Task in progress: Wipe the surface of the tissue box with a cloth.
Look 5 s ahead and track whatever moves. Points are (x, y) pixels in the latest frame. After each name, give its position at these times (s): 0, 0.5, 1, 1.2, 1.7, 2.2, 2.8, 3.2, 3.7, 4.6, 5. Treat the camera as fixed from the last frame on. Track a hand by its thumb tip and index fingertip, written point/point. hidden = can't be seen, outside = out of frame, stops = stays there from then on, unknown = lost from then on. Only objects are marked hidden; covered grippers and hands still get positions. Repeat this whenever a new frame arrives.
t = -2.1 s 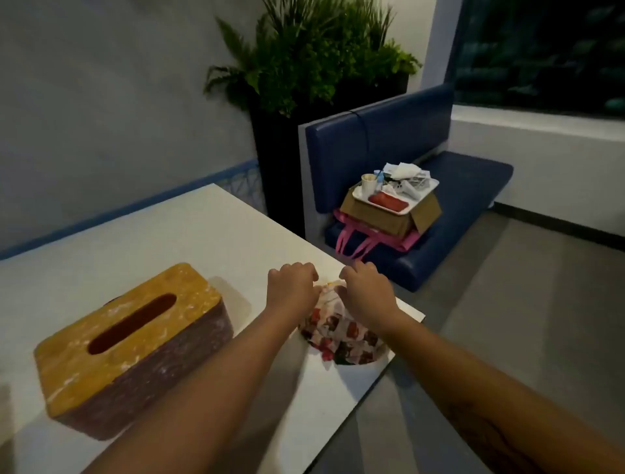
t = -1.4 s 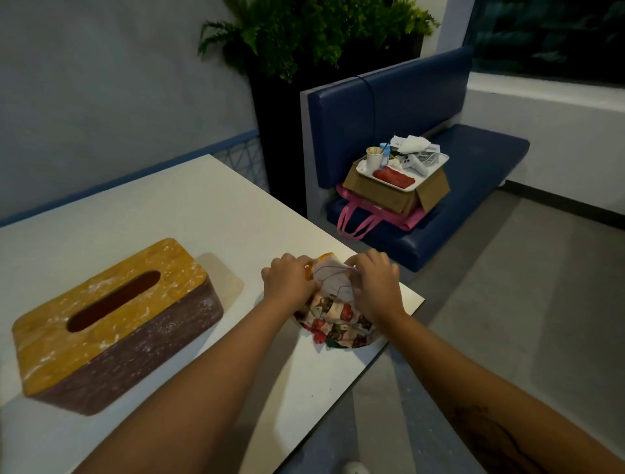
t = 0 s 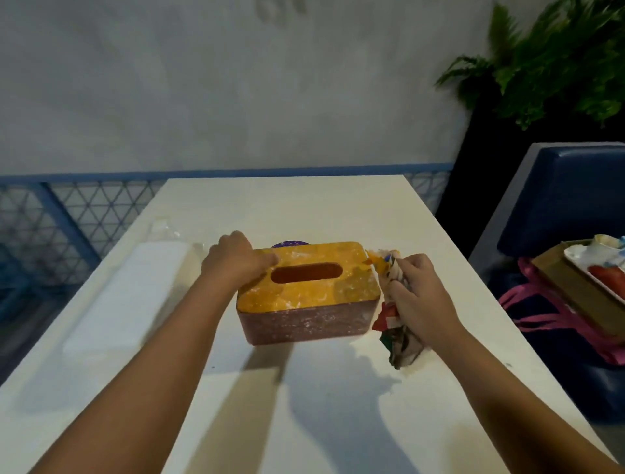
colorful patterned cloth: (394, 311) (376, 311) (366, 316) (370, 322) (329, 318) (360, 338) (322, 335) (307, 332) (365, 314) (360, 279) (362, 275)
left hand: (280, 257)/(245, 243) (283, 272)/(248, 256) (285, 273)/(250, 260) (285, 272)/(250, 260) (285, 273)/(248, 253) (285, 272)/(250, 252) (285, 271)/(249, 251) (285, 271)/(248, 251) (285, 272)/(248, 252) (282, 270)/(244, 253) (281, 270)/(243, 255)
right hand: (386, 271)/(380, 271) (365, 285)/(353, 263) (364, 302)/(359, 296) (362, 293)/(354, 283) (319, 305)/(322, 296) (367, 290)/(361, 283) (324, 297)/(312, 277) (317, 307)/(317, 289) (369, 267)/(360, 283) (331, 250)/(328, 246) (355, 223)/(360, 235)

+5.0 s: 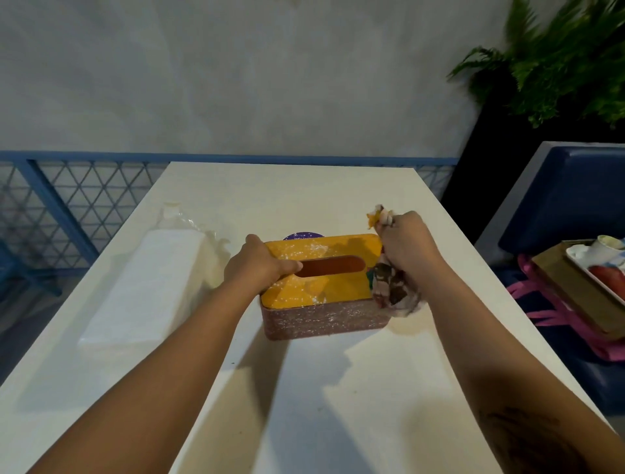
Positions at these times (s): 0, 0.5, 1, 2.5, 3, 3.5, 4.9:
colorful patterned cloth: (389, 272) (341, 264) (384, 275) (326, 271) (355, 273) (315, 276) (344, 268)
left hand: (303, 263)/(261, 247) (300, 263)/(263, 250) (303, 263)/(263, 247) (298, 263)/(263, 253) (306, 255)/(270, 252) (262, 257)/(275, 252) (260, 255)/(271, 250)
right hand: (384, 217)/(387, 230) (328, 236)/(324, 234) (375, 226)/(377, 240) (297, 239)/(306, 254) (339, 232)/(336, 232) (288, 252)/(289, 260) (322, 231)/(326, 246)

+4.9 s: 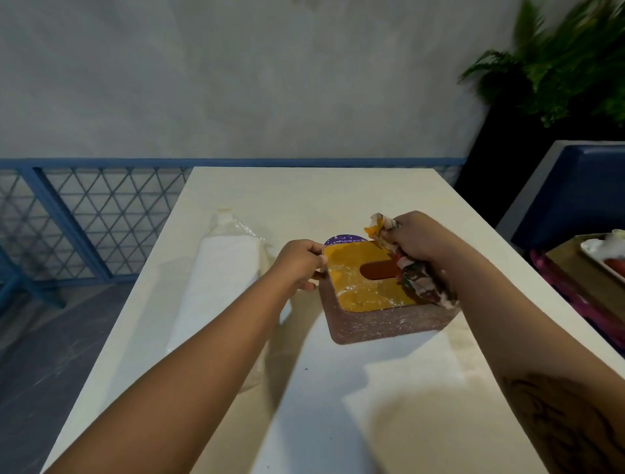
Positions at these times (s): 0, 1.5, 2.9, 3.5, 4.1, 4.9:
brown tissue box with yellow lid: (383, 288) (392, 285) (392, 284) (384, 288) (394, 284) (395, 284)
colorful patterned cloth: (412, 269) (381, 284) (405, 322) (440, 336) (387, 343) (381, 342)
left hand: (322, 259)/(333, 254) (320, 256)/(333, 250) (330, 253)/(335, 251) (338, 254)/(341, 260) (339, 254)/(342, 263) (340, 256)/(338, 257)
right hand: (385, 233)/(392, 248) (350, 264)/(345, 271) (361, 300)/(367, 307) (431, 271)/(435, 298) (368, 294)/(360, 304) (352, 286)/(355, 299)

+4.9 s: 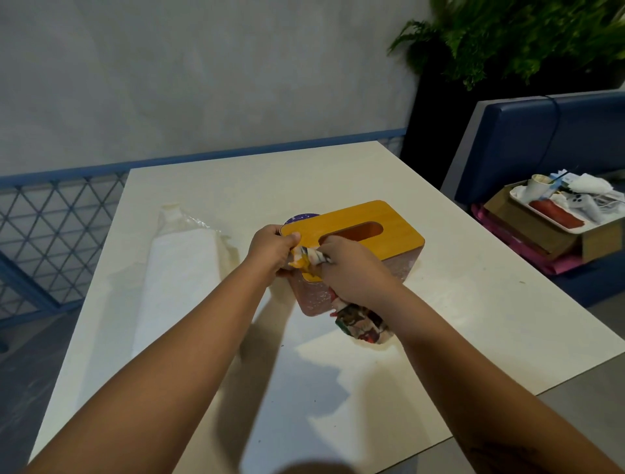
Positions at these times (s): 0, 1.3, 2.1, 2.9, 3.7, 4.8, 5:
colorful patterned cloth: (347, 303) (356, 286) (370, 289) (438, 295) (407, 316) (402, 315) (392, 315)
left hand: (298, 233)/(296, 234) (298, 233)/(298, 234) (297, 232)/(294, 230) (322, 225)/(329, 216) (337, 240)/(338, 248) (334, 235)/(328, 254) (337, 235)/(331, 251)
right hand: (312, 257)/(317, 269) (327, 251)/(324, 264) (357, 239)/(347, 243) (437, 258)/(437, 261) (429, 270)/(417, 285) (433, 287)/(427, 299) (416, 285)/(411, 297)

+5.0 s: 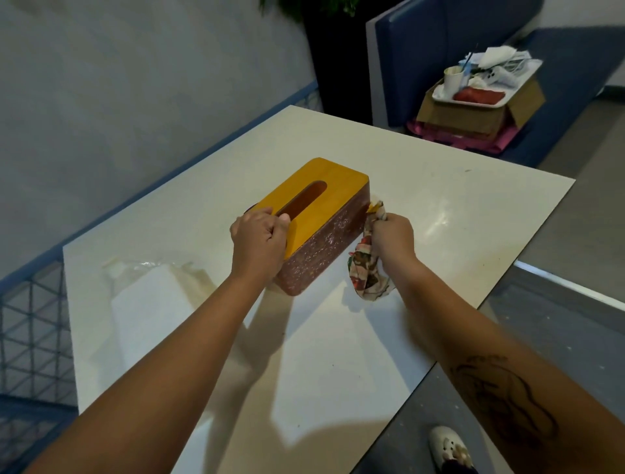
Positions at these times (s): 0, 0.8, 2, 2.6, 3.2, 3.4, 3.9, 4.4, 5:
colorful patterned cloth: (369, 256) (362, 270) (379, 235) (352, 257) (355, 244) (333, 269) (362, 235) (324, 289) (336, 275)
left hand: (282, 210)/(287, 228) (300, 213)/(288, 230) (301, 213)/(283, 226) (289, 213)/(285, 229) (289, 212)/(283, 230) (290, 213)/(283, 230) (284, 210)/(284, 228) stops
right hand: (377, 219)/(376, 232) (368, 238)/(360, 242) (374, 196)/(370, 207) (351, 231)/(352, 235) (360, 213)/(357, 217) (333, 240)/(324, 228) (368, 200)/(368, 208) (318, 257)/(308, 257) (345, 241)/(342, 250)

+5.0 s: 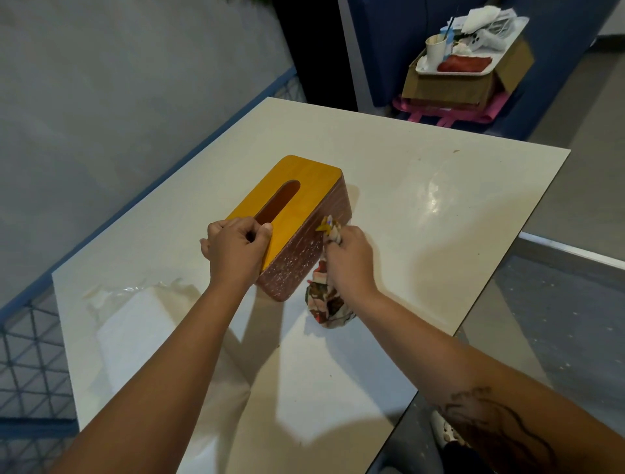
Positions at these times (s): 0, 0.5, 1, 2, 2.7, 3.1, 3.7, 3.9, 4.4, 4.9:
colorful patterned cloth: (326, 280) (331, 309) (306, 312) (317, 289) (294, 351) (311, 305) (340, 308) (357, 295) (366, 279) (366, 281)
right hand: (332, 242)/(329, 253) (320, 269)/(319, 279) (315, 264)/(310, 269) (318, 246)/(313, 258) (279, 307)/(270, 315) (310, 254)/(306, 276) (306, 262)/(317, 256) (340, 245)/(333, 250) (381, 268)/(369, 253) (380, 278)/(365, 260)

